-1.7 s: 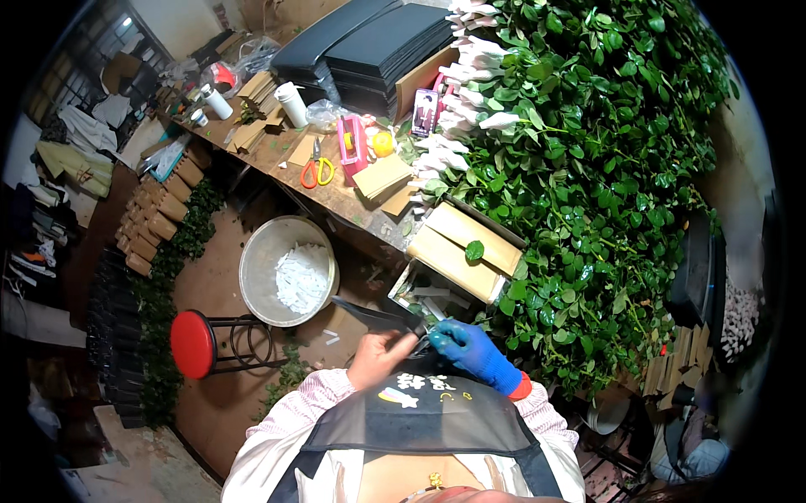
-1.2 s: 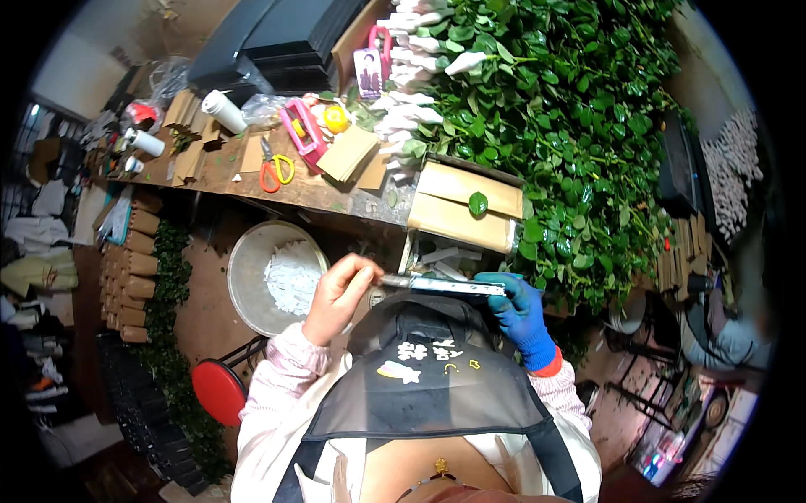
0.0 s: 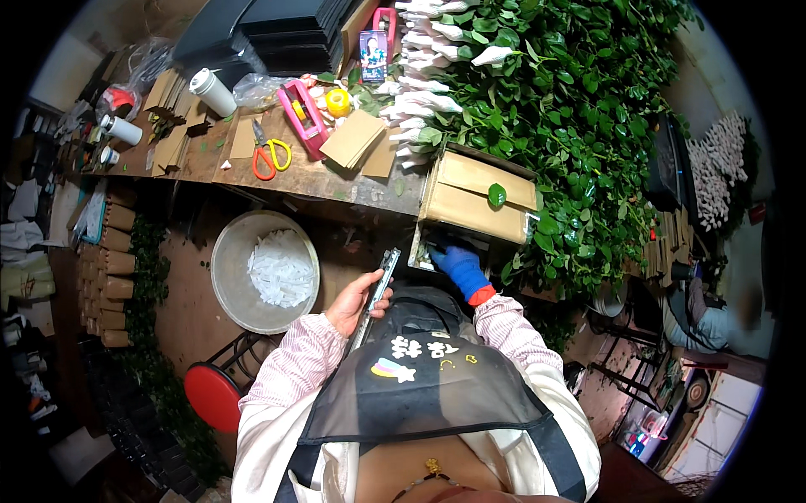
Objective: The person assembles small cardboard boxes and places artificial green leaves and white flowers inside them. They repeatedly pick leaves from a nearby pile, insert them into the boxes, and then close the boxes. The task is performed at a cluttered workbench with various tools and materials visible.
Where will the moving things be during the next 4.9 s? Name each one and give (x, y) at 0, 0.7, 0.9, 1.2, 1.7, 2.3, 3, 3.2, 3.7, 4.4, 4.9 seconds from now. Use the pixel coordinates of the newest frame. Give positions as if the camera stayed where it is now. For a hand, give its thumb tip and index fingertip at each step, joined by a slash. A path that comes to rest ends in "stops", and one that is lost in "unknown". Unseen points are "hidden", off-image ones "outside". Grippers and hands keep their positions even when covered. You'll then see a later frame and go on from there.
black and silver stapler: (375, 297) (391, 293) (392, 292) (401, 288) (411, 298) (405, 295) stops
strip of staples: hidden (411, 287) (418, 286) (430, 267) (431, 269) hidden hidden hidden hidden hidden hidden
strip of staples: hidden hidden hidden hidden hidden hidden hidden (451, 259) (420, 295) (429, 267) (412, 290)
left hand: (378, 270)/(391, 281) (412, 290)/(406, 281) (415, 292)/(408, 281) (421, 298)/(414, 285) (424, 306)/(423, 294) (416, 305)/(415, 293) (416, 303)/(414, 294) (416, 300)/(412, 291) (421, 298)/(412, 290) (406, 296)/(408, 292) (399, 287)/(409, 298)
right hand: (425, 250)/(434, 240) (420, 295)/(408, 276) (432, 286)/(427, 279) (438, 276)/(440, 272) (442, 273)/(448, 264) (427, 294)/(435, 281) (439, 260)/(453, 253) (449, 260)/(459, 254) (432, 303)/(435, 291) (442, 284)/(447, 276) (422, 296)/(425, 287)

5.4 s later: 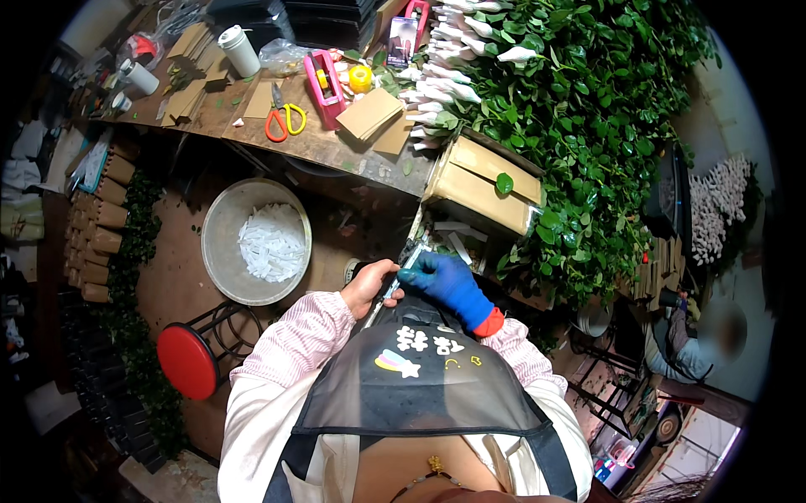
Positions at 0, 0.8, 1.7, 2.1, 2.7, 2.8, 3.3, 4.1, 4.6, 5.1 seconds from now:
black and silver stapler: (395, 279) (393, 275) (388, 270) (390, 265) (385, 269) (385, 269) (387, 275) (380, 268) (355, 250) (360, 198)
strip of staples: hidden (420, 248) (425, 258) (410, 272) (407, 267) (407, 268) (404, 259) hidden hidden hidden
left hand: (396, 265)/(400, 275) (400, 276)/(400, 258) (408, 269)/(396, 250) (410, 265)/(395, 245) (402, 265)/(392, 248) (402, 264)/(392, 248) (383, 247)/(393, 255) (378, 245)/(381, 244) (354, 222)/(365, 219) (369, 147)/(377, 155)
right hand: (407, 275)/(414, 270) (422, 261)/(431, 247) (428, 267)/(436, 265) (417, 282)/(419, 276) (425, 277)/(423, 246) (414, 283)/(409, 257) (415, 260)/(414, 254) (392, 262)/(399, 256) (372, 252)/(380, 247) (389, 205)/(381, 170)

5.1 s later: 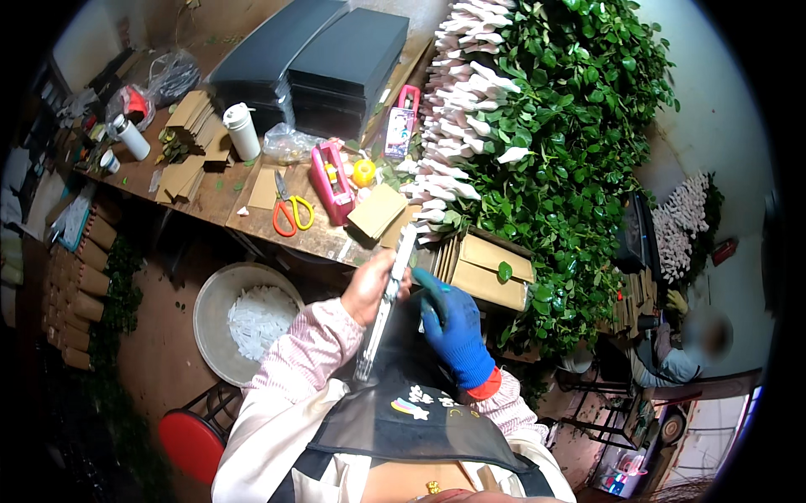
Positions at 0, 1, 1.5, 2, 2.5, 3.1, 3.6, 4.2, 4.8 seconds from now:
black and silver stapler: (388, 299) (442, 308) (525, 332) (509, 318) (529, 292) (515, 319) (507, 316) (438, 283) (418, 267)
left hand: (393, 251)/(401, 259) (413, 251)/(425, 248) (516, 340)/(504, 344) (525, 334)/(505, 309) (488, 301)/(508, 254) unknown
right hand: (423, 309)/(416, 279) (459, 372)/(447, 340) (561, 352)/(561, 313) (496, 362)/(509, 308) (517, 313)/(521, 290) (516, 343)/(528, 321) (503, 332)/(512, 330) (528, 284)/(521, 274) (524, 271)/(523, 250)

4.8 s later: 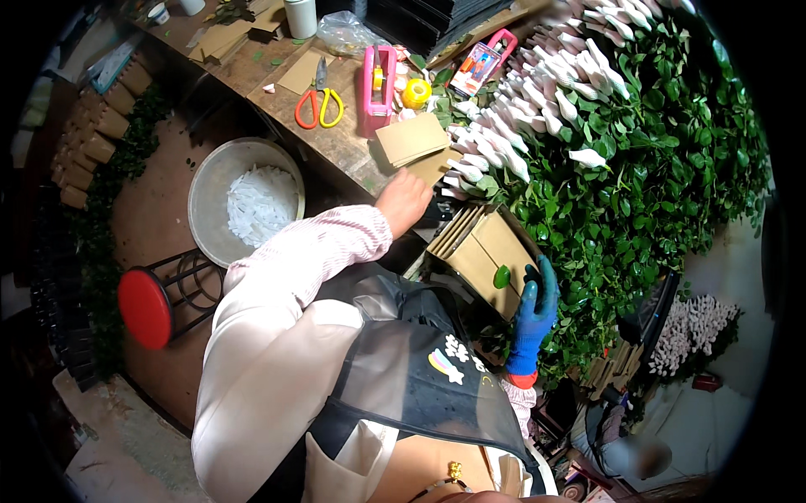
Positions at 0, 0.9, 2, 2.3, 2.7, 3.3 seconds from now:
black and silver stapler: (428, 218) hidden (419, 261) (415, 219) (417, 207) (417, 207)
left hand: (418, 201)/(423, 194) (450, 186)/(450, 184) (416, 237)/(417, 230) (401, 227)/(406, 202) (403, 195)/(405, 171) (367, 125)/(358, 136)
right hand: (533, 284)/(545, 261) (520, 306)/(530, 287) (518, 284)/(524, 264) (511, 287)/(517, 265) (497, 296)/(505, 275) (496, 300)/(506, 281)

